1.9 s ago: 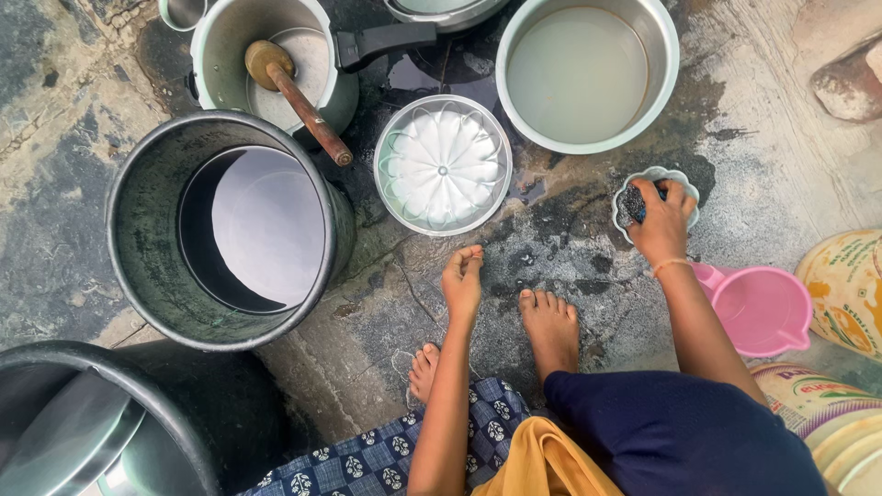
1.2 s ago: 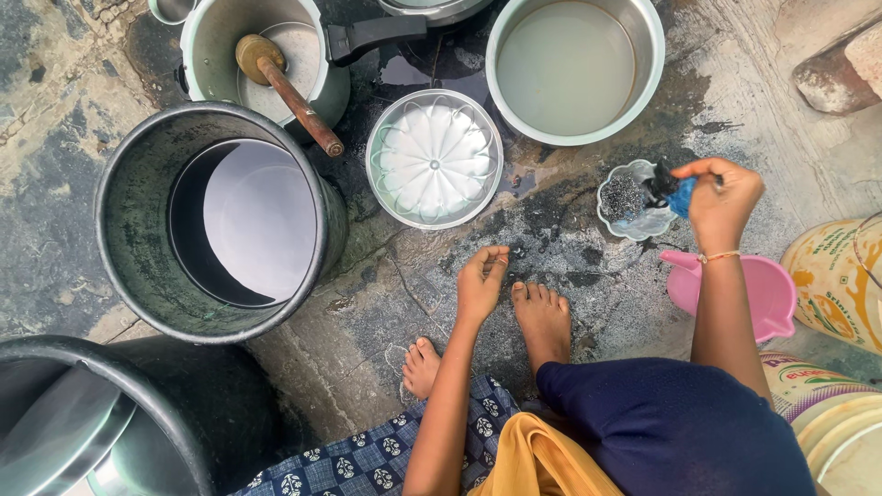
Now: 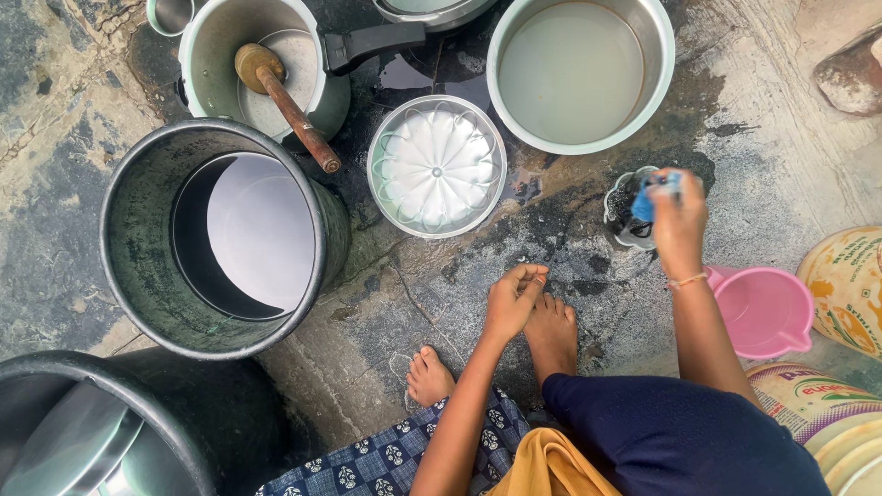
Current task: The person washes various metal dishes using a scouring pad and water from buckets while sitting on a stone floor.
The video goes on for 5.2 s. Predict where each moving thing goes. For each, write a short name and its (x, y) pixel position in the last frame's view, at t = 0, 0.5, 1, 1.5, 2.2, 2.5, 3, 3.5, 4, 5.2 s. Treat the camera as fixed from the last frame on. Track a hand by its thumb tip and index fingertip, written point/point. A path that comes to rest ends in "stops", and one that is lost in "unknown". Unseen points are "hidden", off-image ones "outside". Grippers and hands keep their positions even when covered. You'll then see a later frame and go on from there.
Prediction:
round fluted steel plate: (437, 167) (437, 167) (437, 167) (443, 180) (404, 279) (423, 279) (466, 255) (463, 249) (458, 252) (452, 255)
blue and black scouring pad: (648, 201) (648, 214) (694, 201) (695, 190) (441, 200) (441, 185) (516, 233) (477, 282) (460, 192) (435, 223)
left hand: (541, 279)/(544, 270) (547, 248)/(546, 231) (491, 235)/(468, 196) (476, 230)/(469, 206) (372, 244)/(391, 240) (396, 253)/(408, 236) (422, 257)/(434, 245) (426, 258)/(440, 249) stops
right hand: (658, 191)/(657, 184) (641, 222)/(643, 211) (660, 214)/(687, 198) (674, 201)/(671, 181) (422, 217)/(409, 199) (446, 170)/(452, 184) (510, 239)/(511, 222) (478, 291)/(475, 279) (461, 218)/(446, 192) (436, 239)/(422, 230)

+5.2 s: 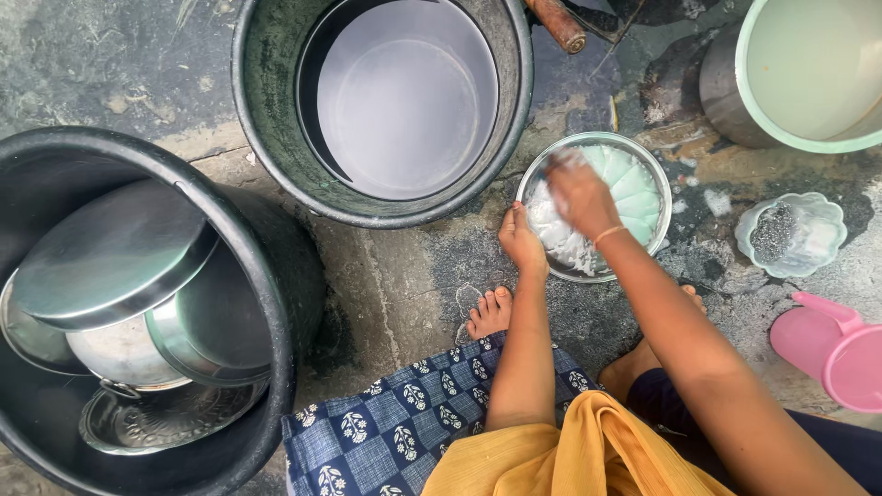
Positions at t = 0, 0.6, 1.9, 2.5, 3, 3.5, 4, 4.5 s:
blue and black scouring pad: (562, 167) (605, 225) (654, 222) (669, 215) (645, 216) (639, 219) (641, 213) (652, 205)
left hand: (516, 204)/(531, 205) (515, 200)/(531, 206) (537, 206)/(539, 205) (574, 216)/(543, 209) stops
right hand: (553, 185)/(544, 169) (603, 233)/(601, 213) (626, 232)/(626, 202) (644, 219)/(643, 195) (629, 227)/(633, 197) (611, 224)/(623, 212) (622, 214)/(620, 205) (634, 205)/(634, 196)

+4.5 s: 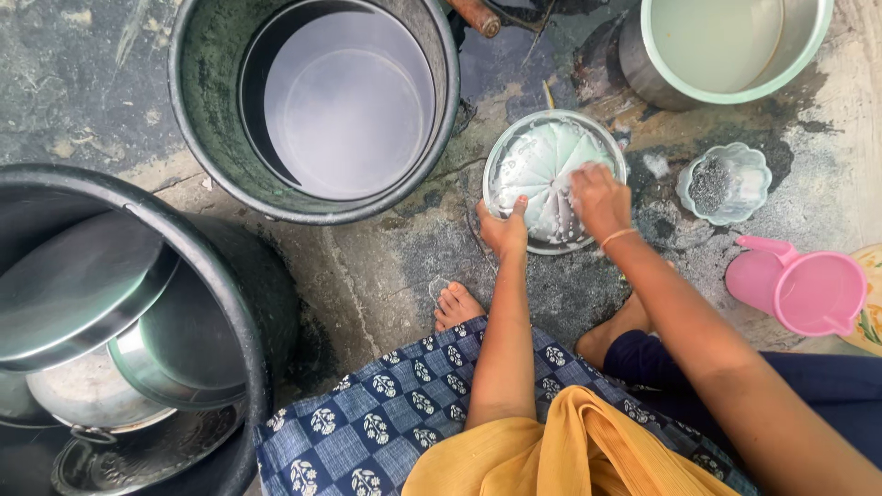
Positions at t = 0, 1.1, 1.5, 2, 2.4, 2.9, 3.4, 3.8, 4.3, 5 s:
blue and black scouring pad: (584, 176) (578, 172) (612, 155) (618, 156) (637, 183) stops
steel wool scrubber: (710, 182) (710, 182) (710, 182) (710, 182) (709, 185) (709, 188) (723, 166) (590, 163) (572, 179) (572, 191)
right hand: (577, 184)/(575, 175) (568, 176)/(580, 166) (607, 154)/(610, 152) (619, 161)/(614, 148) (680, 173)/(681, 164) (694, 174)/(706, 175) (774, 159)/(771, 156) (575, 176)/(613, 142) (569, 199)/(569, 165) (574, 197)/(565, 183)

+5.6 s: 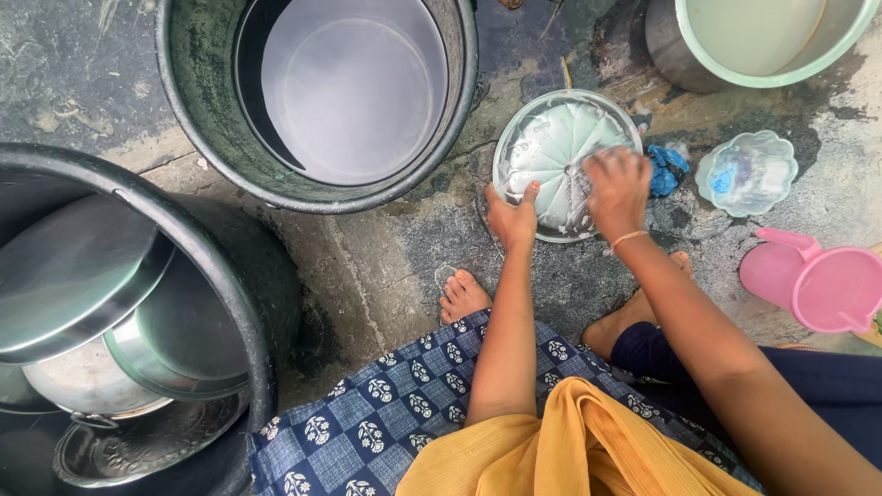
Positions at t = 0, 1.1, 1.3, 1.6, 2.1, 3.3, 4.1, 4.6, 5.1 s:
steel wool scrubber: (601, 168) (619, 158) (594, 169) (598, 155) (608, 127) (616, 131) (605, 111) (597, 99) (586, 145)
right hand: (599, 188)/(588, 166) (598, 166)/(606, 149) (590, 175)/(581, 167) (586, 155)/(579, 150) (597, 149)/(583, 148) (592, 146)/(586, 136) (601, 139)/(581, 125) (588, 110)/(576, 108) (582, 161)/(568, 149)

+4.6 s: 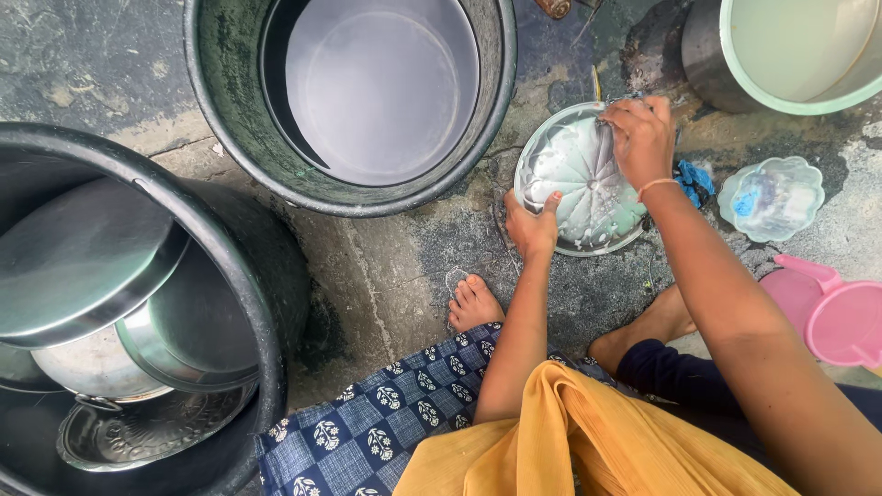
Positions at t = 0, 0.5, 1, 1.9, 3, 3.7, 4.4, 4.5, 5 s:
steel wool scrubber: (627, 113) (612, 160) (620, 163) (600, 159) (619, 169) (615, 186) (565, 171) (555, 151) (573, 157)
right hand: (615, 123)/(603, 120) (605, 174)/(591, 162) (611, 184)/(596, 170) (585, 181)/(573, 168) (606, 190)/(594, 178) (600, 204)/(594, 184) (555, 195)/(542, 178) (545, 188)/(530, 172) (568, 193)/(548, 176)

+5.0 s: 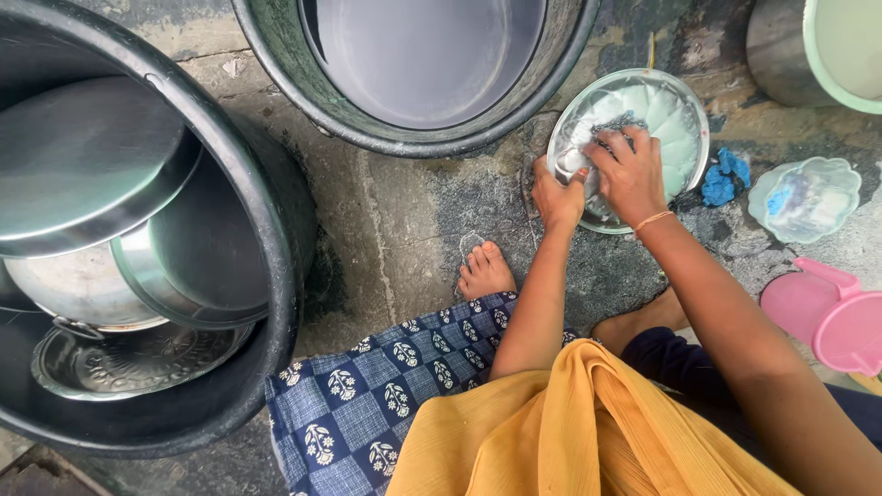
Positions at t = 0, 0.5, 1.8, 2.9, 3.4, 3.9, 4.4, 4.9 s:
steel wool scrubber: (616, 134) (618, 150) (608, 115) (624, 107) (633, 74) (691, 93) (661, 115) (607, 145)
right hand: (603, 170)/(587, 150) (609, 172)/(595, 154) (592, 136)/(582, 122) (614, 133)/(599, 114) (614, 97)/(604, 91) (681, 100)/(671, 86) (644, 137)/(632, 126) (596, 172)/(580, 154)

